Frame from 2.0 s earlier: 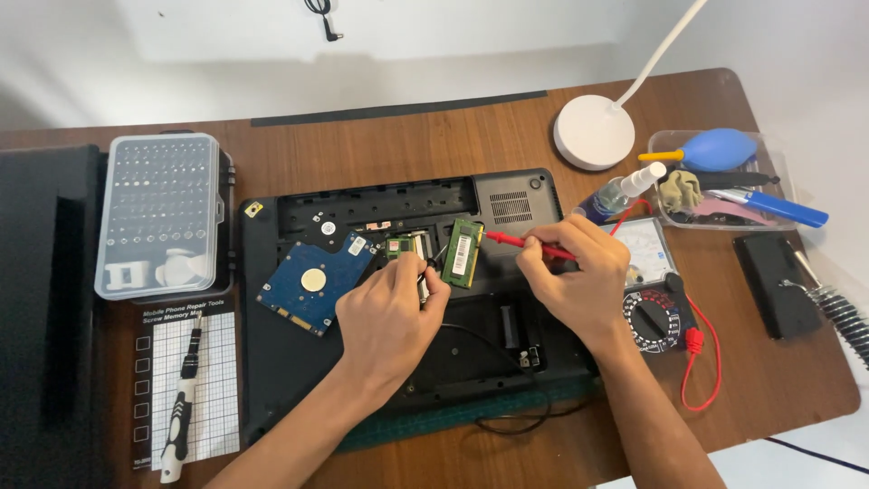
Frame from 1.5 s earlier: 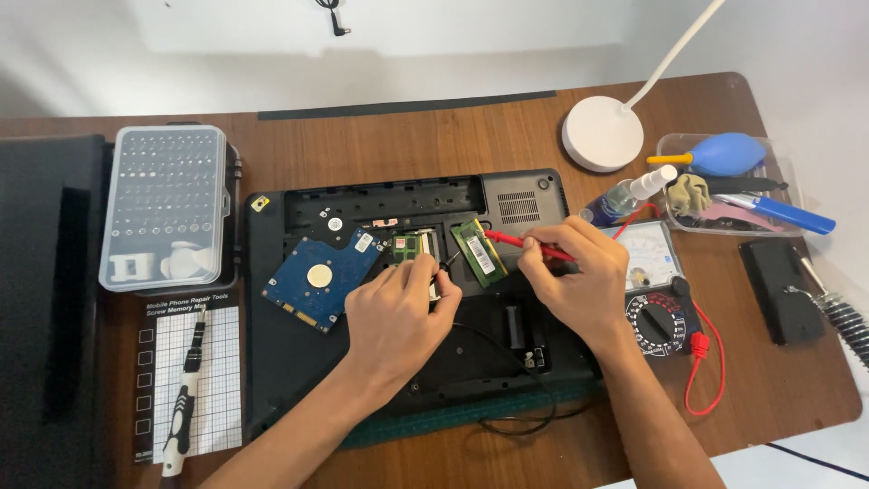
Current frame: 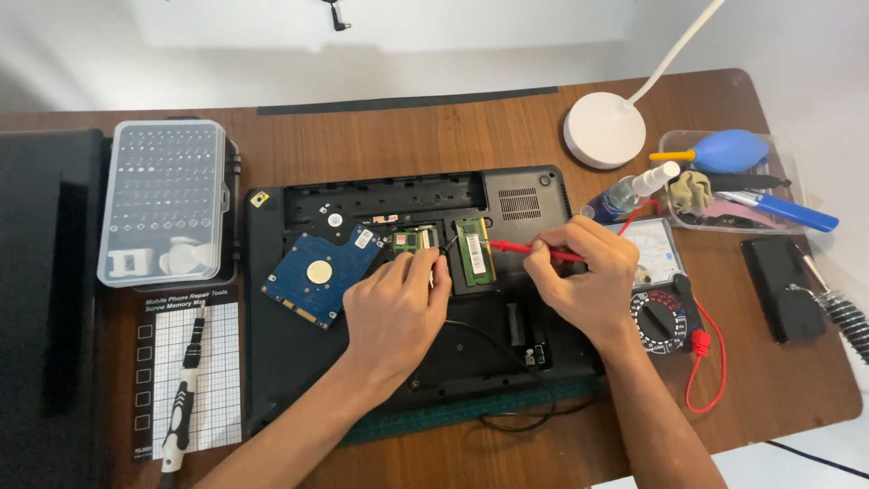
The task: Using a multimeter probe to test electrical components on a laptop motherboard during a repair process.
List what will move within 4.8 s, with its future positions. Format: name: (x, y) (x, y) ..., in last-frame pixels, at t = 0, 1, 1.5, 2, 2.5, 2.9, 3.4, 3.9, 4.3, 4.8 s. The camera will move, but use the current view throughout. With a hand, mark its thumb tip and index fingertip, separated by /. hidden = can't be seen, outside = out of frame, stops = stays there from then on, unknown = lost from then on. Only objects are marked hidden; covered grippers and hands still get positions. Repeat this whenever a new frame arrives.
red multimeter probe: (535, 251) (528, 251) (528, 253) (529, 254) (528, 257) (531, 252) (531, 265) (531, 265) (532, 261) (538, 268)
black multimeter probe: (433, 265) (442, 266) (441, 267) (439, 277) (441, 275) (442, 277) (441, 282) (442, 280) (442, 283) (441, 290)
left hand: (439, 259)/(436, 256) (457, 267)/(455, 255) (455, 266)/(454, 257) (448, 270)/(450, 267) (449, 268)/(449, 266) (453, 270)/(453, 270) (451, 273)/(453, 277) (451, 272)/(454, 274) (453, 273)/(454, 276) (450, 277)/(452, 287)
right hand: (538, 238)/(533, 254) (531, 237)/(527, 250) (529, 240)/(527, 252) (533, 239)/(531, 254) (530, 242)/(528, 257) (536, 237)/(532, 253) (532, 248)/(533, 267) (534, 249)/(534, 266) (535, 246)/(535, 263) (546, 251)/(545, 270)

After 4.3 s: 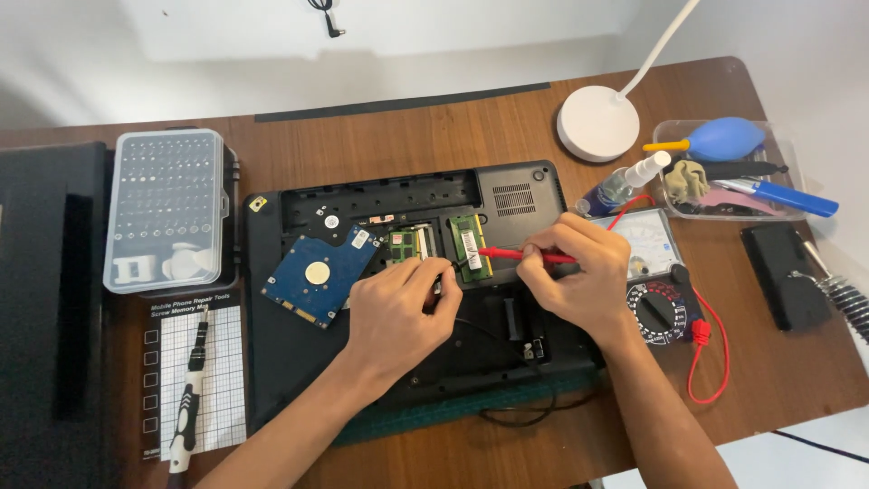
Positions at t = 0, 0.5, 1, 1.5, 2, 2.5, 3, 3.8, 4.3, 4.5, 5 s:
red multimeter probe: (525, 255) (532, 262) (528, 264) (519, 239) (513, 241) (515, 237) (513, 241) (515, 238) (505, 235) stops
black multimeter probe: (437, 280) (437, 287) (438, 286) (429, 257) stops
left hand: (447, 269)/(448, 272) (444, 274)/(448, 284) (444, 274)/(448, 284) (437, 253)/(432, 245) stops
right hand: (528, 240)/(528, 257) (539, 245)/(538, 263) (535, 246)/(534, 264) (524, 226)/(517, 230) (514, 229)/(508, 235) (518, 226)/(513, 232) (515, 230)/(507, 237) (520, 226)/(514, 233) (501, 236)/(500, 229) stops

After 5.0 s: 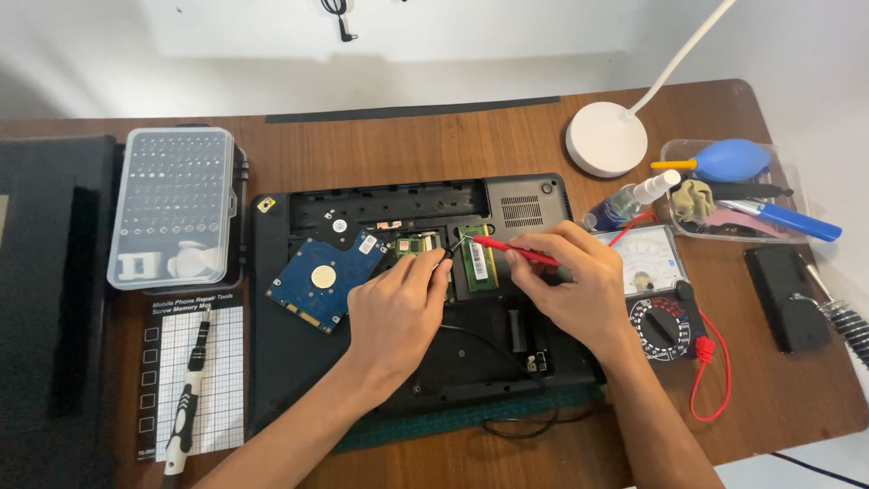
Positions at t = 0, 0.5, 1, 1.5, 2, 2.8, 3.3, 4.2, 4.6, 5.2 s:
red multimeter probe: (516, 250) (534, 247) (542, 260) (541, 260) (541, 259) (534, 267) (534, 272) (536, 279) (536, 276) (529, 261)
black multimeter probe: (439, 264) (449, 269) (453, 275) (453, 276) (447, 283) (444, 288) (444, 296) (445, 297) (436, 274) (439, 276)
left hand: (448, 265)/(442, 257) (460, 270)/(458, 261) (462, 278)/(463, 266) (461, 278)/(463, 265) (459, 278)/(458, 276) (453, 276)/(454, 278) (457, 287)/(455, 297) (454, 286)/(457, 299) (445, 268)/(447, 270) (452, 268)/(449, 263)
right hand: (512, 250)/(510, 242) (531, 239)/(530, 242) (545, 247)/(540, 258) (544, 249)/(539, 260) (548, 247)/(542, 259) (538, 256)/(533, 268) (535, 259)/(535, 271) (539, 267)/(537, 277) (541, 263)/(536, 275) (532, 250)/(527, 261)

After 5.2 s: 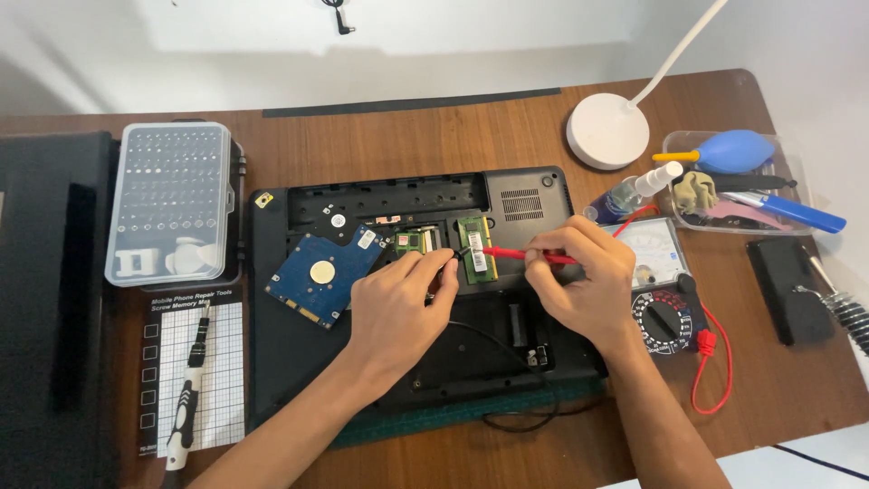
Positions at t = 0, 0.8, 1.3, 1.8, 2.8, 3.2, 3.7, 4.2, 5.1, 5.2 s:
left hand: (452, 263)/(448, 258) (453, 263)/(451, 257) (456, 265)/(451, 261) (454, 261)/(450, 251) (450, 255)/(447, 240) (452, 260)/(450, 244) (458, 261)/(455, 245) (460, 270)/(465, 252) (460, 272)/(463, 263) (462, 274)/(465, 268)
right hand: (532, 244)/(527, 255) (532, 244)/(529, 257) (532, 247)/(529, 257) (529, 239)/(527, 248) (527, 231)/(522, 237) (527, 234)/(523, 242) (545, 234)/(538, 244) (549, 237)/(542, 250) stops

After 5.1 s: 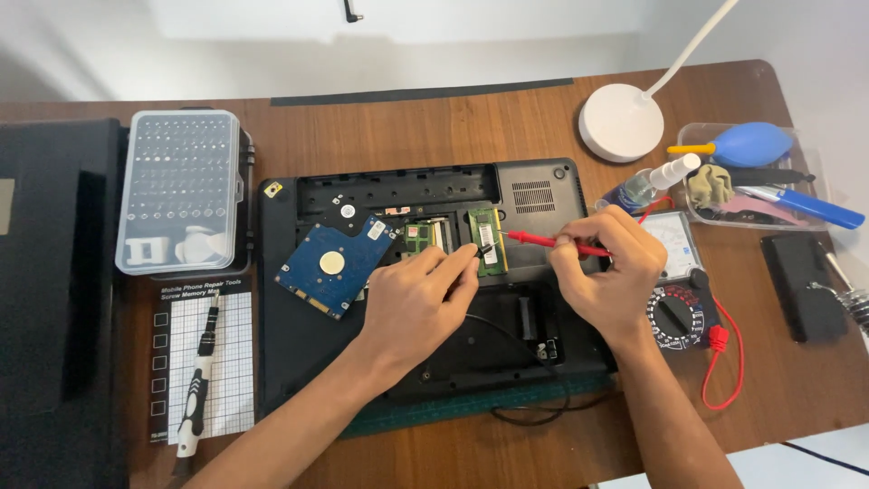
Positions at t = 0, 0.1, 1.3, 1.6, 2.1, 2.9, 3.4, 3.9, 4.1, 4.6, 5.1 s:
red multimeter probe: (555, 243) (555, 245) (554, 255) (554, 255) (527, 223) (528, 232) (527, 227) (527, 230) (528, 231) (547, 226) (544, 236)
black multimeter probe: (462, 265) (463, 266) (462, 269) (462, 269) (448, 244) (448, 247) (446, 244) (446, 244) (447, 245) (457, 248) (456, 247)
left hand: (472, 264)/(475, 255) (474, 266)/(476, 259) (470, 265)/(472, 259) (471, 265)/(473, 259) (459, 251)/(456, 236) (463, 253)/(456, 240) (459, 249)/(456, 234) (462, 251)/(458, 234) (462, 251)/(458, 234) (467, 256)/(467, 238) (465, 253)/(469, 236)
right hand: (568, 231)/(561, 243) (566, 232)/(560, 244) (566, 243)/(561, 258) (565, 242)/(560, 257) (538, 218)/(531, 215) (531, 222)/(529, 229) (535, 220)/(530, 217) (531, 222)/(529, 226) (533, 221)/(529, 226) (559, 213)/(552, 222) (548, 219)/(547, 234)

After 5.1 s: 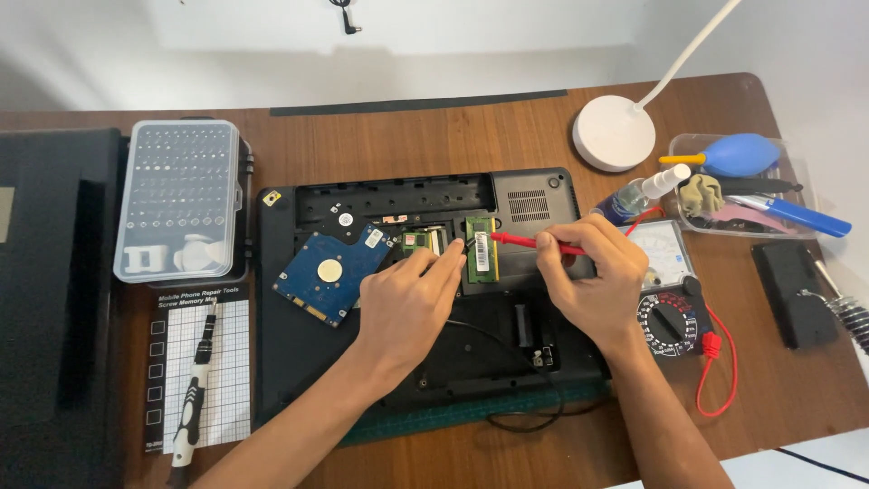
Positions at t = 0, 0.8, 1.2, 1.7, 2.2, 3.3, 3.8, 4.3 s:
black multimeter probe: (452, 255) (448, 253) (449, 253) (449, 255) (459, 264) (460, 266) (452, 276) (453, 274)
left hand: (461, 261)/(464, 244) (458, 260)/(460, 241) (457, 262)/(459, 243) (458, 264)/(459, 243) (466, 273)/(474, 254) (466, 271)/(472, 254) (462, 272)/(463, 261) (462, 270)/(462, 263)
right hand: (541, 228)/(541, 242) (548, 224)/(544, 235) (537, 226)/(534, 236) (531, 228)/(532, 239) (542, 228)/(549, 238) (537, 227)/(555, 253) (532, 232)/(552, 257) (526, 235)/(547, 259)

